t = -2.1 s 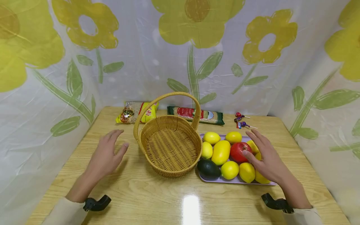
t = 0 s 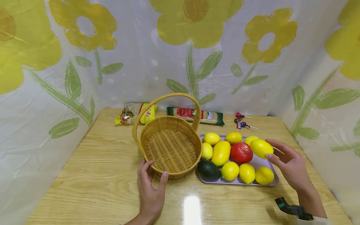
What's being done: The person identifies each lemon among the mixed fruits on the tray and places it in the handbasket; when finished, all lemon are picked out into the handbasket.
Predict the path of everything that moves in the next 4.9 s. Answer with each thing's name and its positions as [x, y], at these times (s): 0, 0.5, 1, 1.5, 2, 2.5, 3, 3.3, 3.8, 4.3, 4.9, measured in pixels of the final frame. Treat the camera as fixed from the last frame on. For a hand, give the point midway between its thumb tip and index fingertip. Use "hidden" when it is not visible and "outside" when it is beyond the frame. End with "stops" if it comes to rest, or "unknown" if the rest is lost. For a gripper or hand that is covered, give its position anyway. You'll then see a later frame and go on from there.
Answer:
yellow lemon: [262, 148] [190, 158] [177, 150] stops
yellow lemon: [251, 141] [251, 141] [251, 141] [251, 141] [252, 142] [255, 144] [254, 131] [235, 134] [193, 155] [167, 163] [167, 163]
right hand: [259, 147] [187, 155] [187, 152] [250, 131] [248, 140] [248, 141] [249, 130] [231, 134] [188, 153] [186, 164] [261, 164]

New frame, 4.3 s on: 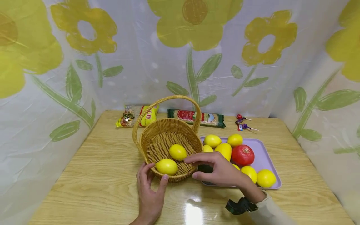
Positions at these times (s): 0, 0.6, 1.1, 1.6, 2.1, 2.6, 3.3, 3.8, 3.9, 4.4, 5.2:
yellow lemon: [266, 179] [266, 179] [266, 178] [266, 180] [268, 170] [213, 160] [172, 166] [168, 169] stops
yellow lemon: [249, 174] [249, 174] [249, 174] [249, 174] [249, 174] [249, 174] [249, 174] [249, 174] [249, 174] [256, 179] [259, 170]
right hand: [186, 167] [262, 166] [263, 174] [262, 176] [264, 167] [209, 157] [169, 164] [209, 163] [227, 163] [252, 172] [254, 167]

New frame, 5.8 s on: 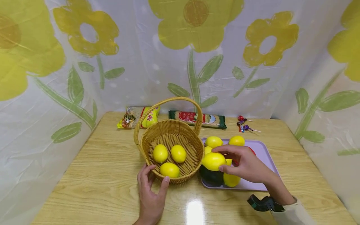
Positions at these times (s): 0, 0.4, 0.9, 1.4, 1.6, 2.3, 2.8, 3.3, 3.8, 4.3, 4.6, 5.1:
yellow lemon: [214, 161] [192, 163] [172, 170] [158, 162] stops
yellow lemon: [237, 142] [237, 142] [237, 142] [237, 142] [237, 142] [235, 142] [240, 139] [228, 133] [193, 159] [170, 169] [174, 168] [174, 168]
right hand: [212, 159] [188, 160] [173, 164] [235, 128] [238, 132] [234, 140] [236, 136] [225, 133] [188, 156] [167, 167] [186, 168] [231, 170]

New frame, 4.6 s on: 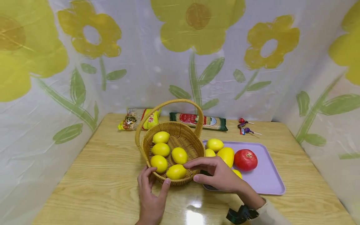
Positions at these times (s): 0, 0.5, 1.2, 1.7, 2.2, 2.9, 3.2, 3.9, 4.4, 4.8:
yellow lemon: [236, 175] [235, 177] [234, 180] [209, 162] [193, 153] [192, 161] stops
yellow lemon: [215, 145] [215, 145] [215, 145] [215, 145] [215, 145] [215, 145] [214, 145] [212, 137] [193, 145] [177, 138]
right hand: [187, 170] [232, 172] [232, 177] [206, 160] [188, 149] [216, 139] [210, 142] [208, 135] [188, 144] [206, 153]

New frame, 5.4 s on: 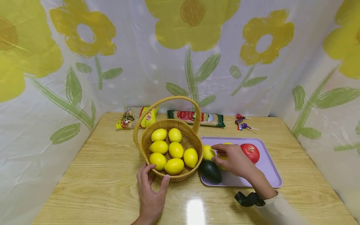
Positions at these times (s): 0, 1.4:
yellow lemon: [208, 153] [187, 142]
right hand: [207, 152] [194, 143]

